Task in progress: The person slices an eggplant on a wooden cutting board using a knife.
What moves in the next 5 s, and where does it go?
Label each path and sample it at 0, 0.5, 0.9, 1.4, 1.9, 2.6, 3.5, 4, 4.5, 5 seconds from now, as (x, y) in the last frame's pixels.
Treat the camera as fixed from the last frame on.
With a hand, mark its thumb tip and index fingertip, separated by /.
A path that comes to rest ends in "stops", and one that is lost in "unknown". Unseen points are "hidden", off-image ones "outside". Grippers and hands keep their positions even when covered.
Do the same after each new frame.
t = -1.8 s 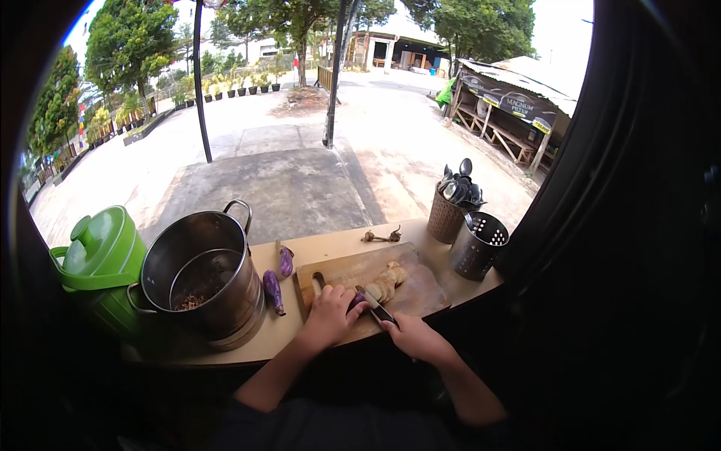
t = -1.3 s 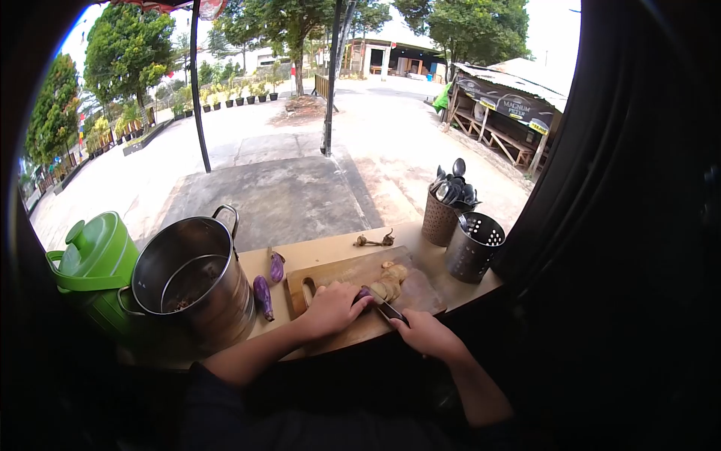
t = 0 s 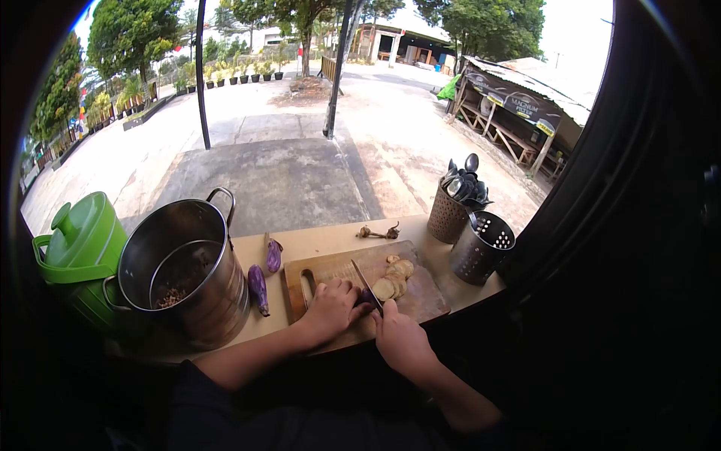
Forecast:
black-handled knife: (370, 291) (368, 288) (371, 291) (374, 300) (369, 293) (371, 301) (377, 314) (380, 318) stops
right hand: (375, 315)/(387, 317) (372, 312)/(386, 315) (375, 317)/(388, 321) (378, 324)/(391, 328) (374, 314)/(387, 318) (376, 322)/(390, 327) (382, 332)/(394, 335) (387, 336)/(397, 338) (391, 338)/(405, 335) (395, 344)/(392, 319)

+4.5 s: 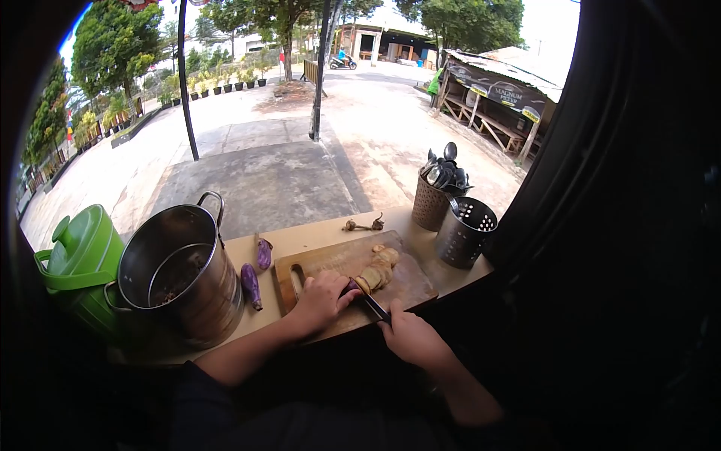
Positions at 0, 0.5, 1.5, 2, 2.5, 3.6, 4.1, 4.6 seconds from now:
black-handled knife: (373, 304) (370, 303) (370, 300) (374, 292) (365, 297) (368, 296) (363, 290) (351, 268)
right hand: (381, 324)/(394, 320) (384, 329)/(379, 304) (382, 322)/(378, 301) (382, 315)/(382, 294) (376, 321)/(374, 298) (382, 330)/(378, 303) (377, 326)/(371, 297) (363, 302)/(360, 274)

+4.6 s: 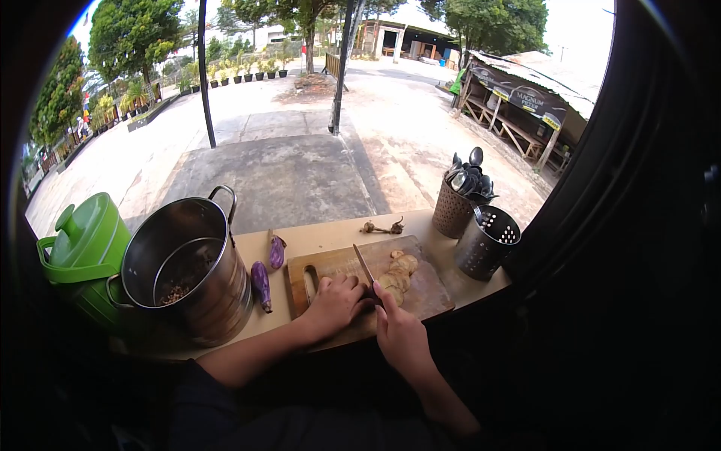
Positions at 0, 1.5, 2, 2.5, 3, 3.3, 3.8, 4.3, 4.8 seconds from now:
black-handled knife: (368, 275) (372, 279) (378, 298) (382, 305) (381, 305) (375, 296) (374, 298) (378, 306) (382, 313)
right hand: (378, 312)/(377, 282) (380, 314)/(382, 286) (390, 333)/(389, 305) (389, 343)/(392, 317) (387, 338)/(388, 311) (383, 325)/(384, 301) (383, 326)/(385, 304) (385, 333)/(386, 311) (390, 340)/(390, 318)

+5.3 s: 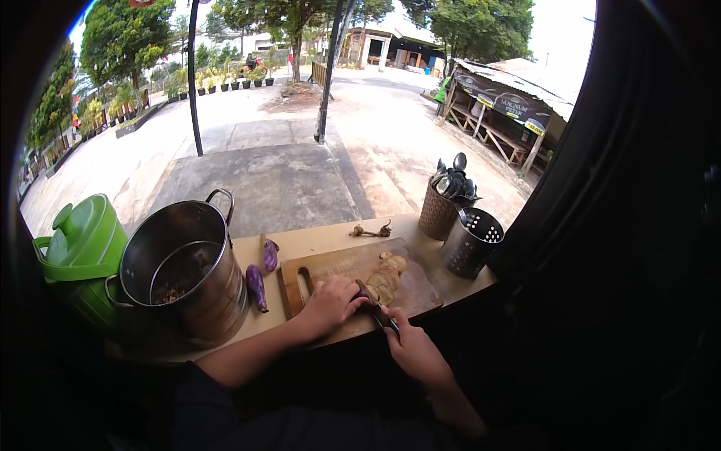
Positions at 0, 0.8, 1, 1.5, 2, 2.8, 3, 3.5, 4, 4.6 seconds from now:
black-handled knife: (379, 311) (383, 310) (386, 302) (378, 307) (372, 295) (364, 276) (368, 287) (367, 289) (363, 281) (361, 282)
left hand: (363, 304)/(357, 296) (366, 303)/(371, 282) (363, 298)/(352, 285) (364, 304)/(354, 296) stops
right hand: (389, 331)/(389, 314) (390, 331)/(390, 308) (392, 331)/(395, 305) (388, 339)/(388, 310) (382, 330)/(380, 303) (371, 309)/(374, 286) (375, 323)/(378, 296) (375, 324)/(377, 297) (370, 314)/(373, 287) (372, 314)/(373, 289)

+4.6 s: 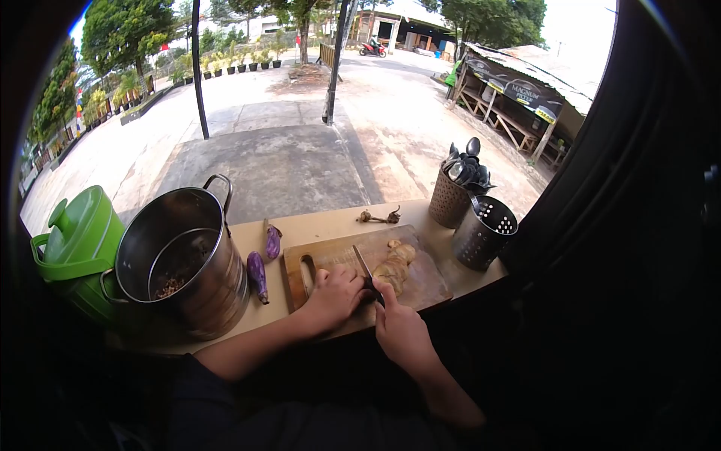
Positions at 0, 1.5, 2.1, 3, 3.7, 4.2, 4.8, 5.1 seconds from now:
black-handled knife: (367, 274) (377, 298) (380, 302) (368, 282) (377, 298) (388, 304) stops
right hand: (378, 308)/(379, 281) (386, 331)/(387, 307) (391, 336)/(393, 313) (378, 314)/(379, 296) (388, 328)/(389, 310) (402, 322)/(402, 309) (401, 336)/(404, 316) (402, 339)/(403, 321)

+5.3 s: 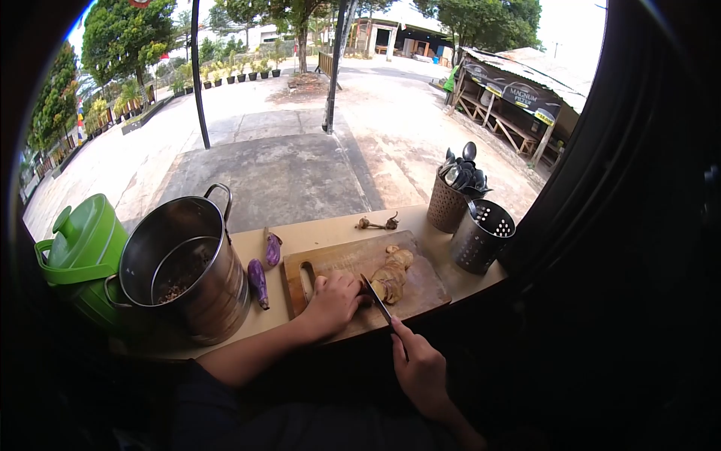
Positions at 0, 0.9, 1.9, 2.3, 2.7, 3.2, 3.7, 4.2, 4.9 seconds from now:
black-handled knife: (383, 309) (364, 275) (370, 270) (372, 272) (374, 273) (375, 283) (376, 292) (370, 280) (370, 284)
right hand: (394, 340)/(395, 318) (376, 308)/(377, 291) (379, 298)/(381, 279) (380, 301)/(383, 279) (381, 306)/(384, 283) (386, 315)/(389, 293) (387, 334)/(390, 309) (382, 317)/(383, 294) (382, 323)/(382, 298)

